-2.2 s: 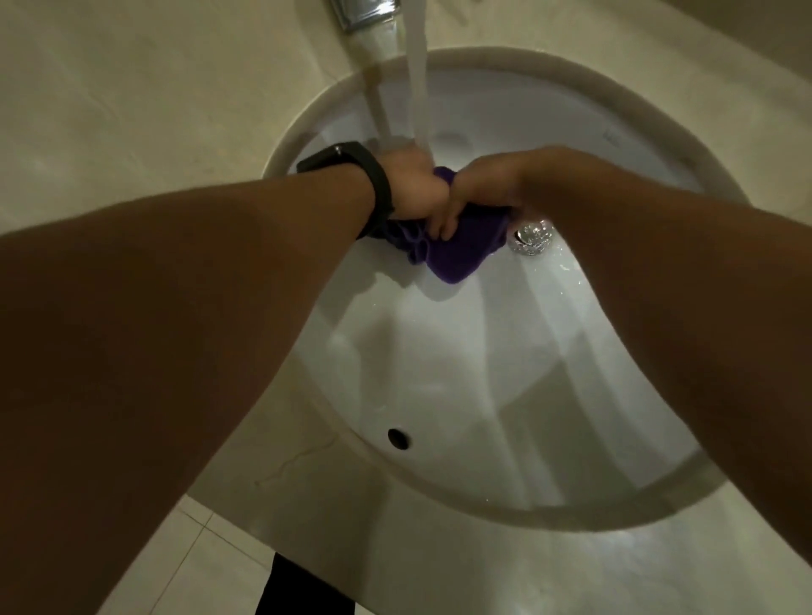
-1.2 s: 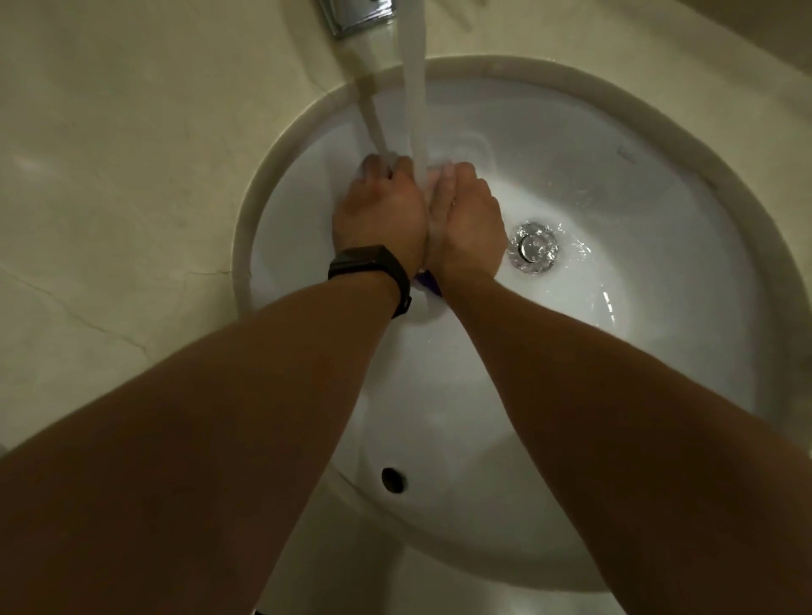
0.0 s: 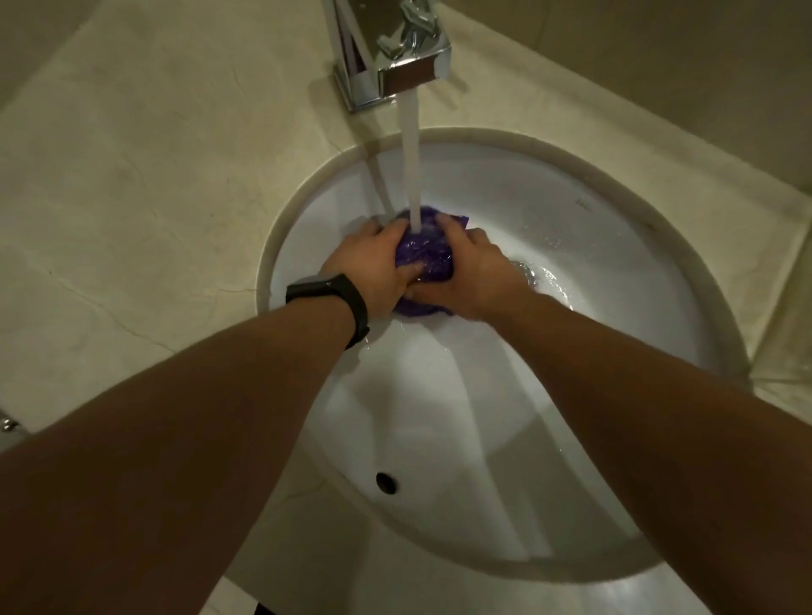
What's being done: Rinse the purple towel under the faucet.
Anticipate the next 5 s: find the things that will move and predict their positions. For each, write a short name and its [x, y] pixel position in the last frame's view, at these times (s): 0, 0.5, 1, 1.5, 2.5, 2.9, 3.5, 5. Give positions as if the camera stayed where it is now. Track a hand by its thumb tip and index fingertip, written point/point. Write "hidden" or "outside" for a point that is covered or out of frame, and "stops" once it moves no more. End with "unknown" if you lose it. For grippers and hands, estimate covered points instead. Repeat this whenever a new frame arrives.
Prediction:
purple towel: [425, 260] [411, 271] [417, 251] [417, 267] [428, 259] [416, 260] [410, 237] [433, 263]
left hand: [420, 260]/[414, 225] [401, 237]/[404, 238] [414, 272]/[417, 210] [413, 240]/[414, 234] [441, 290]/[424, 211] [413, 253]/[405, 225] [407, 267]/[392, 203] [433, 293]/[424, 203]
right hand: [407, 291]/[439, 214] [408, 283]/[422, 238] [418, 260]/[428, 198] [407, 263]/[422, 231] [418, 299]/[422, 214] [404, 272]/[407, 228] [401, 273]/[409, 208] [425, 305]/[422, 209]

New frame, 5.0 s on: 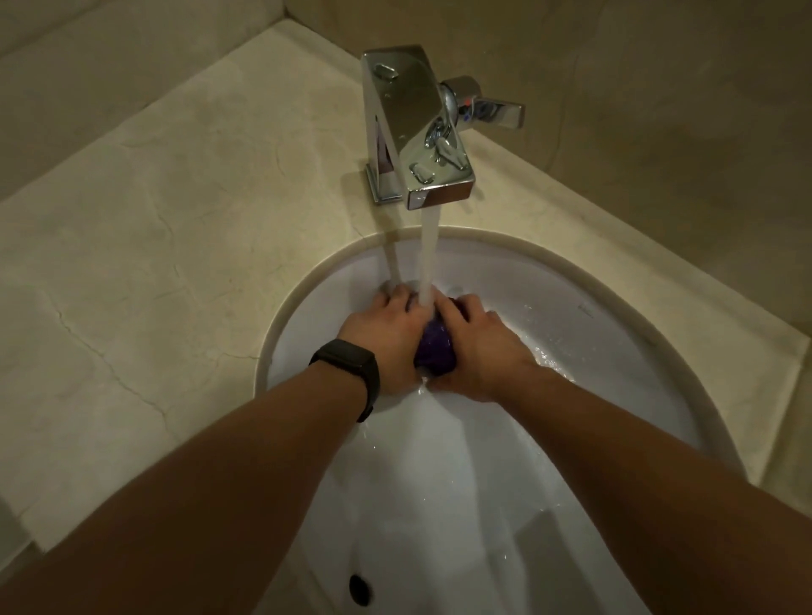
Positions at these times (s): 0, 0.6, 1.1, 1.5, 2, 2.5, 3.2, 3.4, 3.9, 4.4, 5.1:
purple towel: [435, 345] [431, 339] [433, 361] [428, 366] [425, 366] [418, 368] [431, 367] [429, 380] [430, 373] [425, 345] [428, 378]
left hand: [432, 375]/[433, 287] [441, 346]/[432, 307] [428, 311]/[418, 305] [431, 318]/[412, 283] [417, 318]/[405, 312] [402, 296]/[396, 320] [408, 303]/[405, 319] [412, 313]/[408, 321] [413, 310]/[406, 318] [397, 307]/[391, 320] [422, 317]/[411, 316]
right hand: [423, 386]/[430, 291] [427, 375]/[429, 319] [445, 307]/[443, 314] [437, 299]/[442, 316] [437, 294]/[429, 298] [439, 287]/[428, 310] [436, 291]/[432, 301] [435, 302]/[428, 320] [435, 283]/[426, 312] [440, 306]/[451, 306] [434, 299]/[430, 313]

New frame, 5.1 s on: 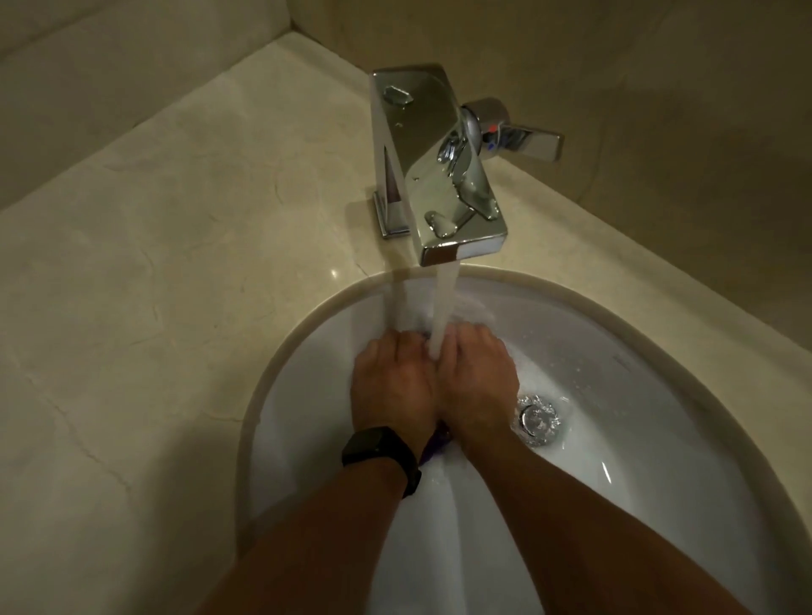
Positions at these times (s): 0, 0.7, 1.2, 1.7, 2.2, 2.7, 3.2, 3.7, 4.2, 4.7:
purple towel: [439, 429] [439, 426] [439, 444] [442, 436] [438, 424] [435, 442] [433, 411] [429, 444] [437, 443] [443, 398]
left hand: [433, 358]/[420, 355] [422, 356]/[418, 396] [432, 383]/[419, 378] [431, 363]/[421, 342] [427, 395]/[421, 386] [420, 386]/[408, 386] [427, 344]/[411, 335] [435, 367]/[440, 347] [434, 364]/[431, 347] [432, 341]/[414, 348]
right hand: [447, 340]/[442, 355] [456, 333]/[457, 343] [446, 340]/[444, 352] [439, 323]/[435, 342] [439, 380]/[440, 353] [438, 346]/[445, 371] [461, 305]/[448, 334] [451, 337]/[429, 339] [448, 319]/[438, 347] [474, 324]/[464, 332]

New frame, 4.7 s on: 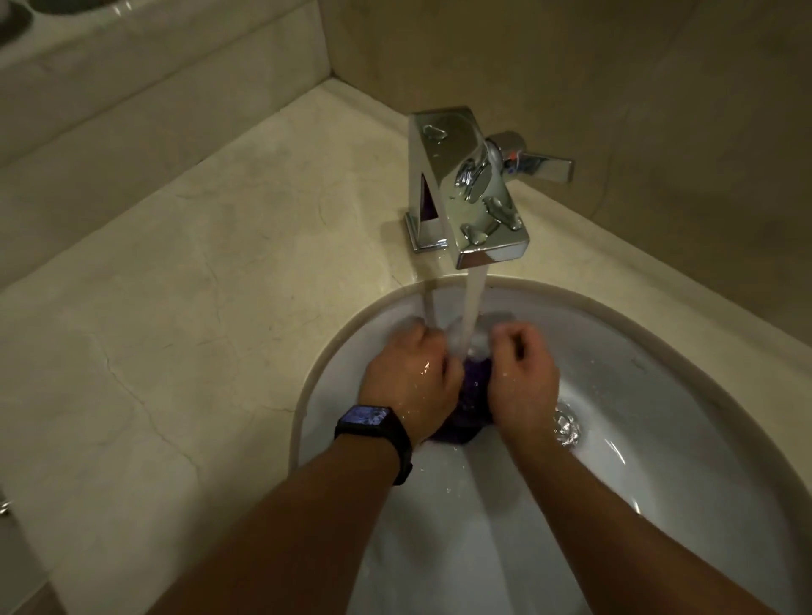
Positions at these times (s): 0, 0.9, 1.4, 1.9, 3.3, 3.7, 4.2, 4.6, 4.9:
purple towel: [469, 399] [465, 430] [471, 394] [464, 422] [470, 423] [477, 374] [462, 436] [464, 434] [469, 428]
left hand: [458, 346]/[441, 353] [459, 355]/[456, 349] [477, 358]/[465, 363] [477, 372]/[461, 365] [453, 357]/[442, 365] [472, 324]/[454, 340] [468, 403]/[458, 371] [450, 377]/[441, 387] [458, 357]/[446, 358]
right hand: [497, 330]/[488, 338] [479, 324]/[469, 369] [492, 352]/[473, 342] [484, 336]/[467, 362] [475, 351]/[470, 363] [509, 322]/[487, 344] [463, 366]/[458, 362] [462, 365]/[470, 380] [472, 345]/[468, 372]

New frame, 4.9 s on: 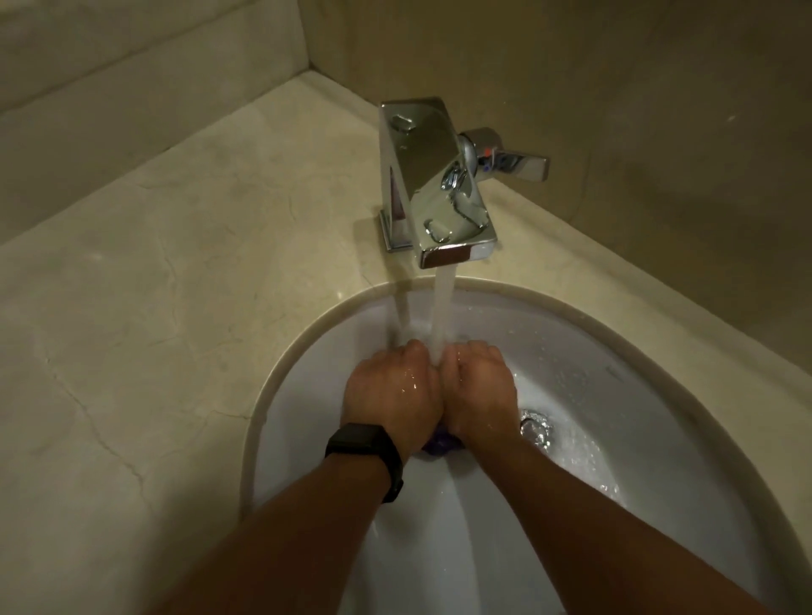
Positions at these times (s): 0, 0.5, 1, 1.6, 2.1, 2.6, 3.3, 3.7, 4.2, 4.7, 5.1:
purple towel: [441, 435] [425, 437] [419, 439] [430, 430] [425, 446] [429, 441] [434, 437] [437, 438] [440, 422] [437, 446] [439, 444]
left hand: [432, 360]/[421, 361] [444, 369]/[436, 361] [455, 356]/[431, 354] [445, 347]/[435, 343] [437, 366]/[427, 369] [443, 349]/[433, 350] [424, 359]/[414, 370] [432, 360]/[415, 376] [430, 354]/[415, 363] [435, 364]/[426, 370] [440, 362]/[427, 374]
right hand: [447, 348]/[443, 376] [451, 352]/[430, 355] [444, 351]/[440, 371] [468, 328]/[450, 342] [438, 356]/[439, 371] [443, 336]/[440, 361] [446, 362]/[443, 366] [440, 364]/[443, 371] [457, 350]/[463, 373] [446, 364]/[444, 377] [453, 348]/[452, 370]

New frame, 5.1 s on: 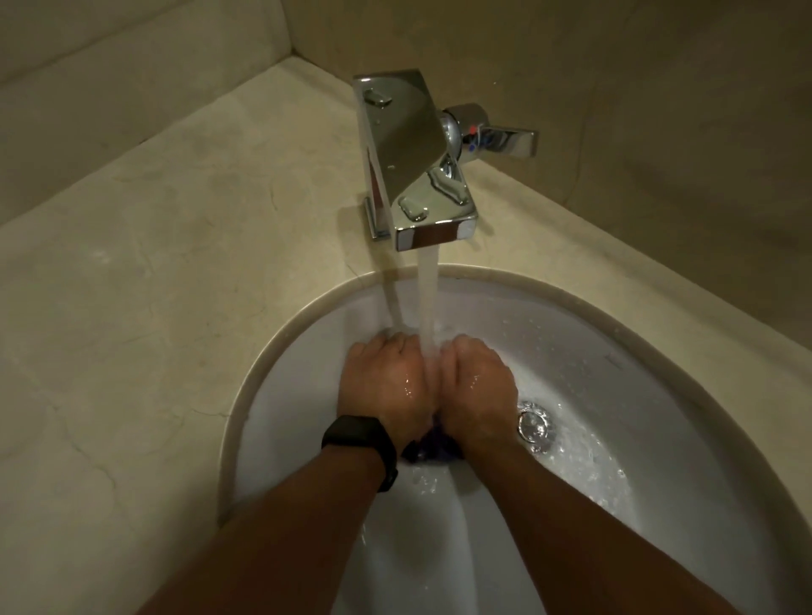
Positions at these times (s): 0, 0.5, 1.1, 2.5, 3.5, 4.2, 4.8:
purple towel: [433, 440] [435, 386] [423, 430] [430, 430] [421, 432] [427, 431] [417, 441]
left hand: [432, 356]/[420, 368] [442, 357]/[437, 365] [438, 372]/[420, 355] [438, 394]/[419, 376] [426, 359]/[413, 370] [432, 361]/[423, 355] [421, 377]/[418, 376]
right hand: [446, 341]/[445, 363] [465, 348]/[451, 355] [436, 341]/[442, 350] [441, 344]/[438, 358] [444, 348]/[432, 352] [453, 333]/[445, 368] [452, 350]/[439, 374]

